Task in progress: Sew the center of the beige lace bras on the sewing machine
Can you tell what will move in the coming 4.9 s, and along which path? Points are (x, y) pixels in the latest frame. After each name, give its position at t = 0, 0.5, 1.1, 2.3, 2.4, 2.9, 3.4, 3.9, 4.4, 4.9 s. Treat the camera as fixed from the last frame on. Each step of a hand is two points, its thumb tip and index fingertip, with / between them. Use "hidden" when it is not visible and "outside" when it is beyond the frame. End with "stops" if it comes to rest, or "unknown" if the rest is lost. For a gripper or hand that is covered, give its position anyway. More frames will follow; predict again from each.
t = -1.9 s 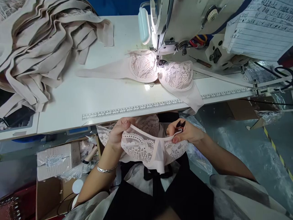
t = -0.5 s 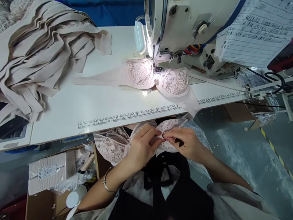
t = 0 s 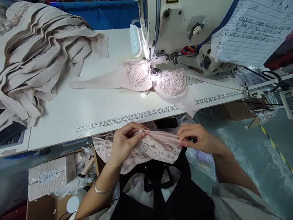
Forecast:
beige lace bra: (149, 148) (148, 143) (159, 142) (164, 142) (165, 142) (166, 144) (166, 142) (164, 140) (143, 149) (128, 155)
black and orange thread snips: (191, 139) (196, 130) (223, 125) (207, 122) (206, 121) (205, 121) hidden hidden hidden (169, 138)
left hand: (149, 132)/(146, 131) (142, 129)/(140, 130) (159, 144)/(157, 131) (174, 128)/(170, 136) (174, 128)/(169, 136) (185, 124)/(182, 127) (187, 124)/(187, 125) (182, 119)/(181, 121) (193, 135)/(198, 116) (122, 153)/(117, 163)
right hand: (176, 141)/(178, 144) (181, 126)/(187, 131) (193, 131)/(198, 134) (188, 123)/(193, 126) (188, 123)/(196, 125) (190, 120)/(192, 120) (186, 120)/(183, 120) (195, 125)/(186, 123) unknown

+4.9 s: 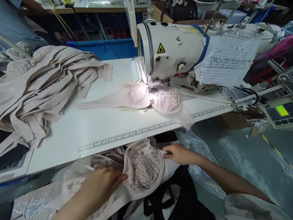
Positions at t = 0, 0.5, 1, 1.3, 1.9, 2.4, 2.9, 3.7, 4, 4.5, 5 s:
beige lace bra: (128, 174) (131, 163) stops
beige lace bra: (151, 100) (147, 97) (150, 99) (149, 99) (146, 97) (147, 96) (145, 98) (140, 98) (137, 98) (136, 95) (135, 91)
black and orange thread snips: (168, 153) (163, 112) (163, 95) (162, 99) (160, 102) (159, 101) (158, 103) stops
left hand: (122, 172)/(116, 184) (144, 110)/(146, 109) (144, 101)/(146, 106) (142, 100)/(148, 99) (141, 95)/(145, 97) (147, 106)/(151, 98) (141, 98)/(148, 94) (145, 100)/(146, 105) (145, 97)/(148, 99) (143, 98)/(146, 102) (143, 97)/(146, 100)
right hand: (164, 154)/(169, 158) (163, 112)/(156, 106) (163, 92)/(160, 94) (163, 96)/(153, 96) (162, 100)/(156, 100) (160, 97)/(152, 97) (161, 98)/(153, 98) (158, 97)/(154, 102) (158, 97)/(152, 101) (157, 98)/(152, 102) (156, 97)/(150, 100)

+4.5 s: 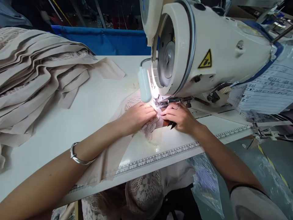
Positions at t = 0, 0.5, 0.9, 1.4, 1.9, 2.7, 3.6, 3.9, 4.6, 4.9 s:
beige lace bra: (144, 117) (143, 113) (141, 112) (140, 110) (139, 109) (126, 98) (126, 90) stops
beige lace bra: hidden hidden hidden hidden hidden hidden outside (130, 169) (151, 164) (152, 165)
black and orange thread snips: (172, 125) (172, 125) (169, 124) (171, 124) (173, 124) (172, 120) (177, 166) (182, 215) (170, 150) (166, 154)
left hand: (150, 114)/(153, 119) (150, 113)/(153, 116) (151, 113)/(153, 110) (153, 114)/(149, 110) (153, 120)/(160, 116) (143, 104)/(146, 101) unknown
right hand: (168, 116)/(161, 120) (168, 115)/(159, 118) (167, 114)/(160, 116) (169, 113)/(161, 117) (168, 115)/(164, 120) (174, 113)/(163, 117) (184, 136)/(173, 143) outside (154, 150)/(155, 150) (150, 158)/(154, 160)

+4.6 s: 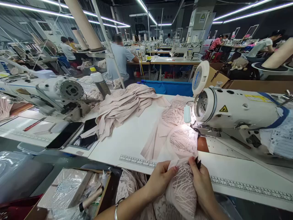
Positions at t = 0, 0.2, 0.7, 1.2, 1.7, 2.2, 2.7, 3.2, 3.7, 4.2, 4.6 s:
beige lace bra: (182, 165) (182, 166) (179, 162) (175, 165) (192, 166) (200, 167) (199, 168) (199, 167) stops
black and orange thread snips: (198, 163) (194, 165) (187, 160) (181, 170) (203, 161) (199, 138) (195, 143) (192, 144) (191, 144) (191, 143) (196, 143)
left hand: (180, 163)/(177, 174) (184, 164)/(171, 174) (181, 161)/(184, 171) unknown
right hand: (186, 155)/(185, 162) (182, 159)/(183, 169) (182, 154)/(183, 160) (179, 171)/(180, 171) (198, 162)/(202, 166) (196, 137)/(195, 138) (196, 141)/(194, 141) (195, 140)/(191, 141) (194, 141)/(190, 135) (195, 139)/(191, 137) (196, 139)/(192, 138)

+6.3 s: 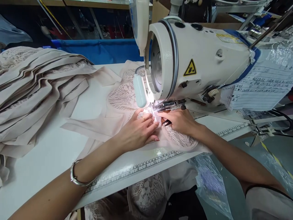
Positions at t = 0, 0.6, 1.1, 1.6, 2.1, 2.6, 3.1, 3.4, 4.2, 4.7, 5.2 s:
beige lace bra: (123, 97) (123, 97) (123, 97) (123, 97) (123, 97) (123, 97) (91, 90) (53, 81) (94, 172) outside hidden
beige lace bra: (162, 131) (161, 131) (161, 129) (163, 129) (163, 126) (160, 121) stops
black and orange thread snips: (167, 123) (167, 122) (168, 122) (175, 129) (170, 123) (174, 113) (155, 139) (119, 108) (146, 127) (174, 185) outside
left hand: (160, 136)/(157, 125) (158, 134)/(156, 123) (158, 132)/(156, 122) (159, 133)/(158, 121) (157, 127)/(156, 117) (144, 111)/(144, 106) unknown
right hand: (171, 120)/(158, 116) (168, 118)/(158, 117) (169, 117)/(162, 117) (179, 122)/(162, 122) (175, 119)/(161, 118) (171, 114)/(168, 107) (148, 138)/(149, 146) (119, 100)/(116, 108) (129, 126)/(127, 144) (159, 188)/(160, 189) outside

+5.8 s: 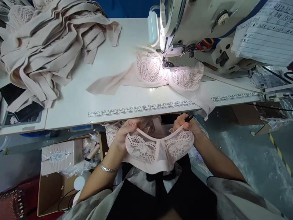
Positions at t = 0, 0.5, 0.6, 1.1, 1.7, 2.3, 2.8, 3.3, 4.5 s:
beige lace bra: (160, 152) (157, 152) (157, 152) (158, 150) (157, 151) (157, 150) (158, 153) (178, 148) (156, 134)
black and orange thread snips: (190, 117) (177, 130) (174, 135) (176, 131) (179, 135) (181, 132) (181, 136) (242, 138) (208, 126)
left hand: (138, 124)/(129, 130) (145, 122)/(133, 128) (145, 121)/(133, 127) (140, 123)/(128, 129) (139, 123)/(127, 129) (136, 123)/(126, 128) (137, 123)/(126, 130) (157, 122)/(151, 112) (149, 121)/(148, 121)
right hand: (185, 125)/(187, 127) (171, 143)/(167, 138) (165, 144)/(167, 142) (161, 139)/(172, 143) (163, 149)/(167, 145) (166, 140)/(167, 143) (166, 151)/(169, 147) (222, 152)/(211, 160) (192, 124)/(193, 128)

